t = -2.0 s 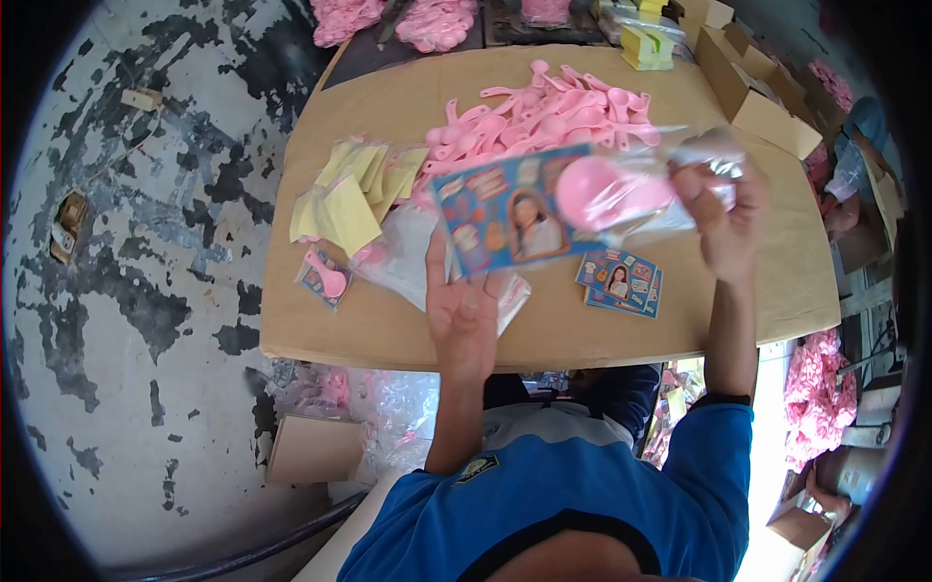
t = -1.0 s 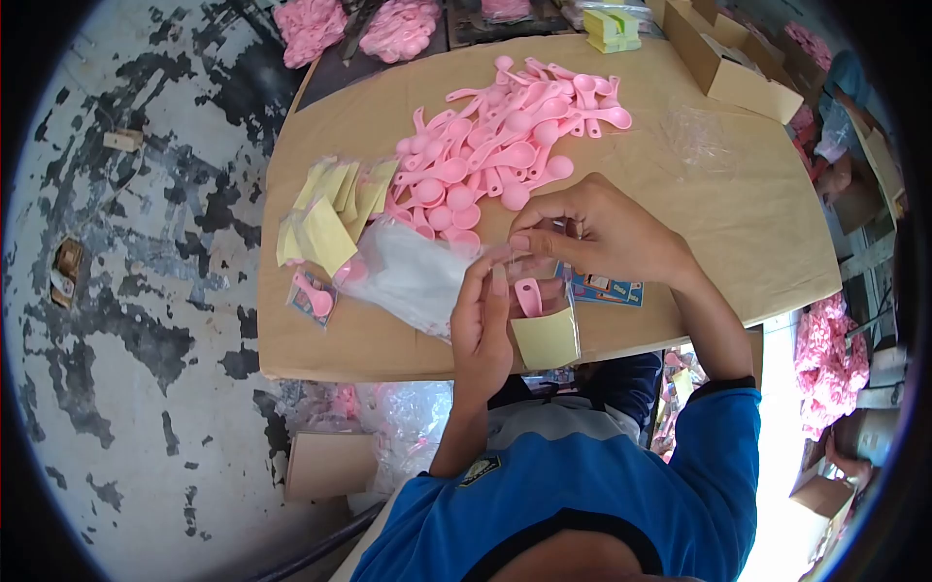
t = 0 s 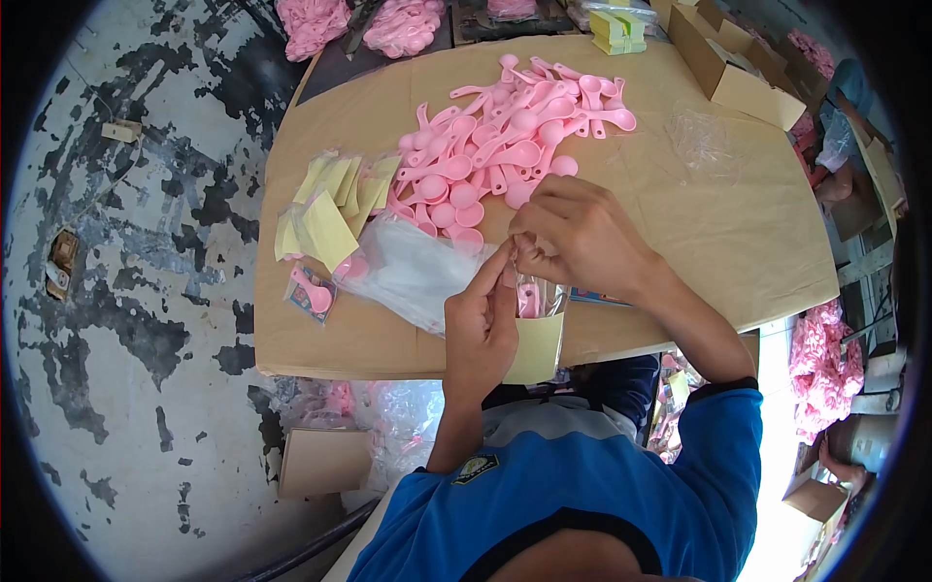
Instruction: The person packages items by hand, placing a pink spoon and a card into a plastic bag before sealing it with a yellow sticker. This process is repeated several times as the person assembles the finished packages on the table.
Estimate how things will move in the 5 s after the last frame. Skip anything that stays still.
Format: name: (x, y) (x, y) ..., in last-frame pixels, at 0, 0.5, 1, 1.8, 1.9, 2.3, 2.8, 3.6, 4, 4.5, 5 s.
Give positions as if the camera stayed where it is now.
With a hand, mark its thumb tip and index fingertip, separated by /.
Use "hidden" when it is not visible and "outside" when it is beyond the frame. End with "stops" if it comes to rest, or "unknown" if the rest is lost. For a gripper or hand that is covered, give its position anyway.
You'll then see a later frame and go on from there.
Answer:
clear packet with card and pink spoon: (536, 326) (535, 329) (533, 319) (533, 314) (535, 308) (556, 290) (555, 299) (571, 315) (569, 331) (555, 337) (293, 275)
clear adhesive backing strip: hidden hidden (524, 236) (686, 150) hidden hidden hidden hidden hidden hidden hidden
left hand: (509, 276)/(511, 237) (508, 283)/(506, 234) (502, 279)/(496, 237) (491, 277)/(484, 229) (492, 270)/(487, 223) (527, 249)/(522, 211) (525, 241)/(548, 235) (537, 274)/(551, 262) (528, 286)/(548, 289) (549, 327)/(521, 315) (263, 258)/(246, 245)
right hand: (522, 254)/(526, 235) (524, 256)/(528, 231) (524, 246)/(524, 225) (698, 158)/(691, 151) (716, 130)/(705, 110) (557, 248)/(549, 238) (566, 264)/(551, 251) (600, 262)/(585, 252) (618, 281)/(602, 284) (603, 282)/(587, 261) (467, 273)/(448, 234)

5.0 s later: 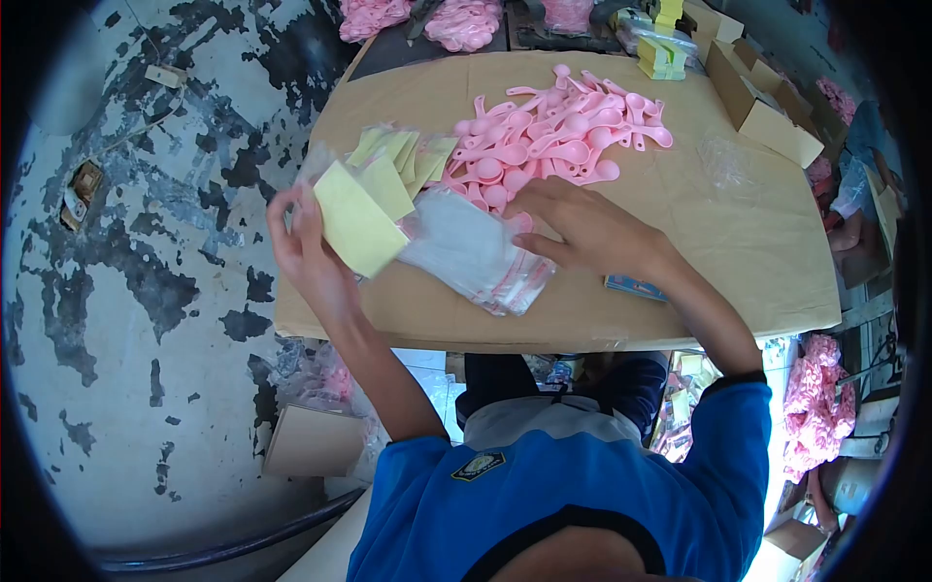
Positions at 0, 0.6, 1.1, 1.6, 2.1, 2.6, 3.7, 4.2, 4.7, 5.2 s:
clear packet with card and pink spoon: (355, 218) (384, 195) stops
clear plastic bag: (469, 247) (480, 237) (550, 256) (551, 244) (557, 255) (531, 243) (549, 240) (582, 262) (581, 288) (549, 269)
blue printed card with yellow back: hidden hidden (648, 260) (641, 264) (641, 256) (637, 245) (638, 247) (594, 259) (560, 289) (535, 270)
left hand: (332, 193)/(313, 180) (469, 271)/(477, 260) (590, 252)/(616, 246) (589, 233)/(590, 220) (595, 235)/(587, 214) (569, 228)/(559, 212) (582, 225)/(575, 207) (631, 265)/(621, 230) (617, 305)/(611, 253) (587, 277)/(570, 251)
right hand: (526, 242)/(512, 204) (533, 231)/(529, 218) (647, 267)/(643, 241) (664, 246)/(669, 242) (658, 249)/(658, 233) (653, 245)/(646, 245) (654, 254)/(649, 248) (619, 277)/(613, 268) (597, 285)/(596, 275) (624, 133)/(622, 125)

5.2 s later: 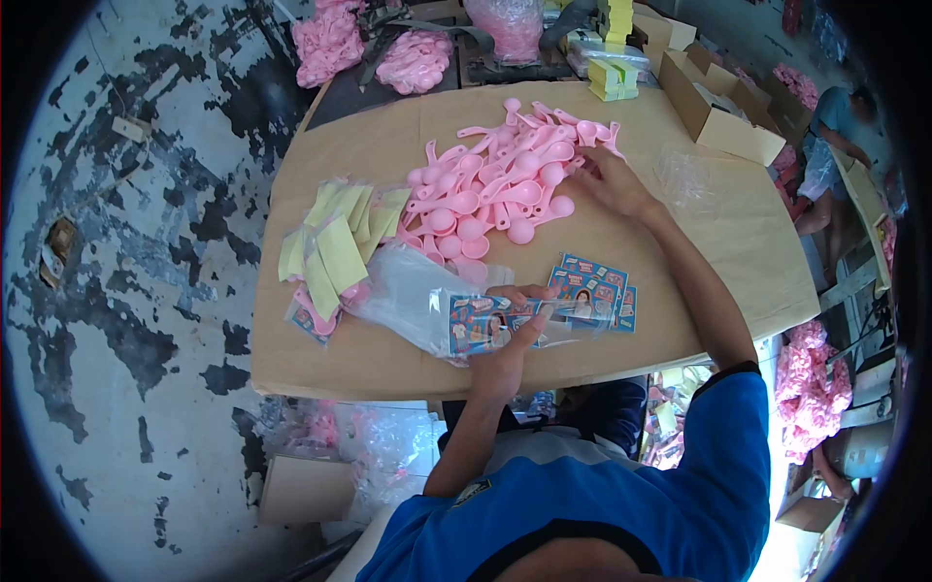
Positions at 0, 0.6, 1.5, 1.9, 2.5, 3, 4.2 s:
clear plastic bag: (502, 323) (464, 303) (593, 225) (590, 273) (571, 295) (566, 301) (577, 318)
blue printed card with yellow back: (489, 324) (449, 310) (585, 229) (589, 286) (574, 311) (567, 321) (576, 335)
pink plastic spoon: (571, 166) (595, 206) (604, 234) (579, 280) (560, 272) (559, 284) (566, 296)
left hand: (543, 326)/(523, 302) (488, 302)/(444, 262) (509, 296)/(469, 231) (615, 308)/(573, 245) (558, 271)/(556, 248) (547, 269)/(550, 250) (550, 279)/(548, 243)
right hand: (575, 167)/(573, 158) (635, 163)/(627, 158) (633, 196)/(633, 187) (596, 242)/(589, 222) (574, 235)/(566, 216) (582, 239)/(563, 226) (618, 193)/(624, 196)

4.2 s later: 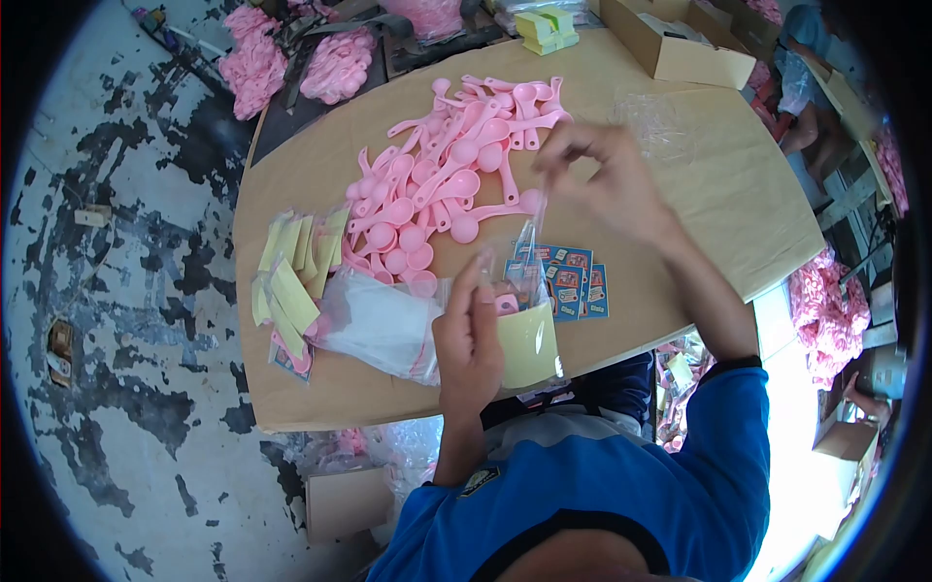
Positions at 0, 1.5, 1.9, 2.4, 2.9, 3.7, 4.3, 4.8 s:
clear plastic bag: (524, 327) (496, 310) (514, 306) (509, 313) (500, 318) (497, 324) (526, 310) hidden
blue printed card with yellow back: (526, 346) (502, 325) (516, 313) (511, 320) (502, 323) (499, 331) (526, 313) hidden
pink plastic spoon: (507, 306) (473, 285) (483, 272) (484, 281) (474, 281) (481, 284) hidden hidden
left hand: (484, 292)/(477, 249) (445, 286)/(466, 260) (462, 284)/(464, 257) (465, 289)/(467, 263) (447, 299)/(460, 292) (448, 305)/(467, 301) (507, 308)/(509, 271) (471, 400)/(488, 377)
right hand: (543, 175)/(554, 175) (497, 284)/(481, 278) (509, 258)/(490, 253) (527, 265)/(491, 268) (529, 268)/(494, 276) (541, 282)/(515, 296) (523, 301)/(513, 267) (751, 352)/(745, 341)

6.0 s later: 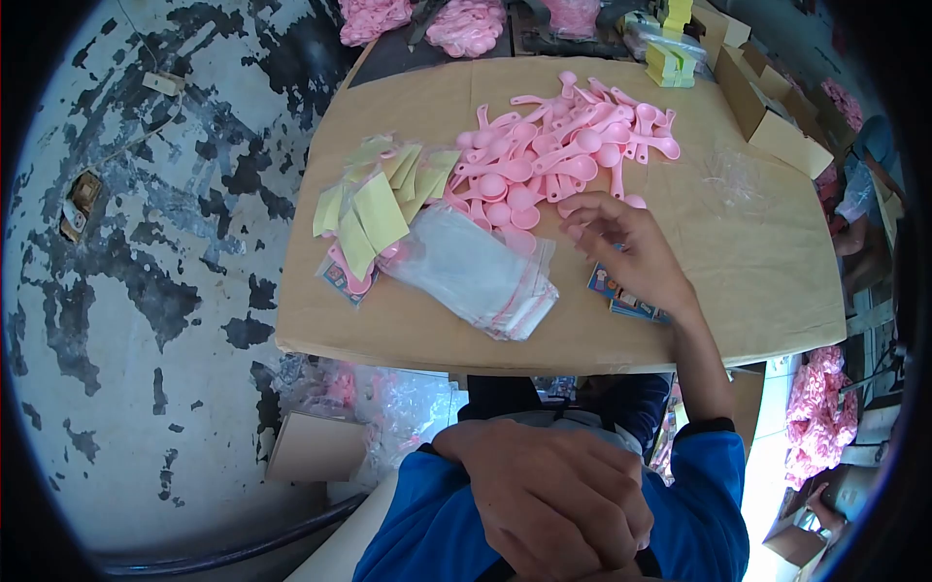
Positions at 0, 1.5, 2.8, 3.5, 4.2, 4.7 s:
left hand: (560, 579)/(586, 567) (141, 401)/(83, 313) (312, 170)/(258, 132) (158, 57)/(125, 90) (685, 318)/(730, 244) (601, 240)/(604, 170)
right hand: (579, 234)/(564, 206) (662, 360)/(639, 346) (716, 273)/(726, 242) (772, 241)/(812, 214) (834, 412)/(863, 393) (823, 373)/(837, 352)

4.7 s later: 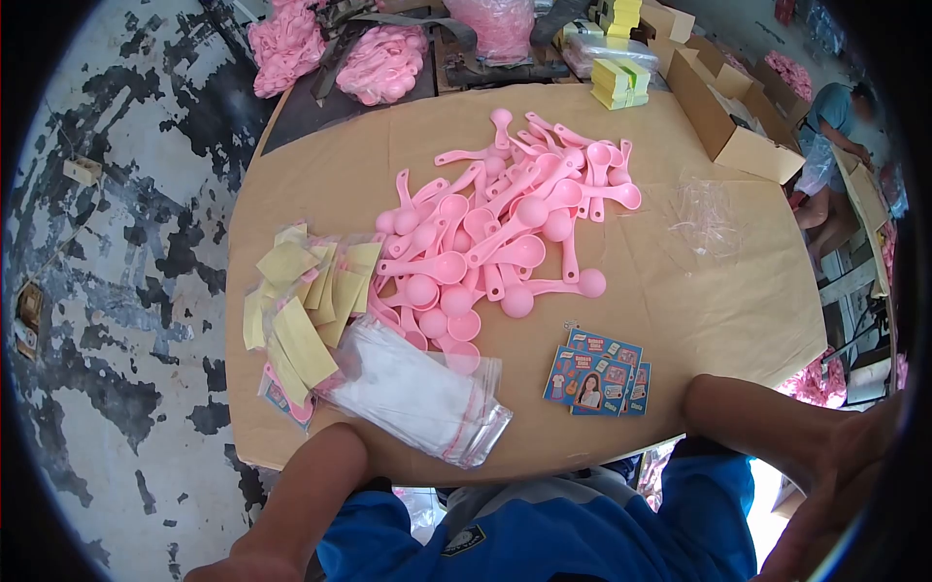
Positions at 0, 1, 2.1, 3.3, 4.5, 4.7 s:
left hand: outside (519, 558)/outside unknown
right hand: (776, 553)/(793, 546) (792, 567)/(791, 555) unknown

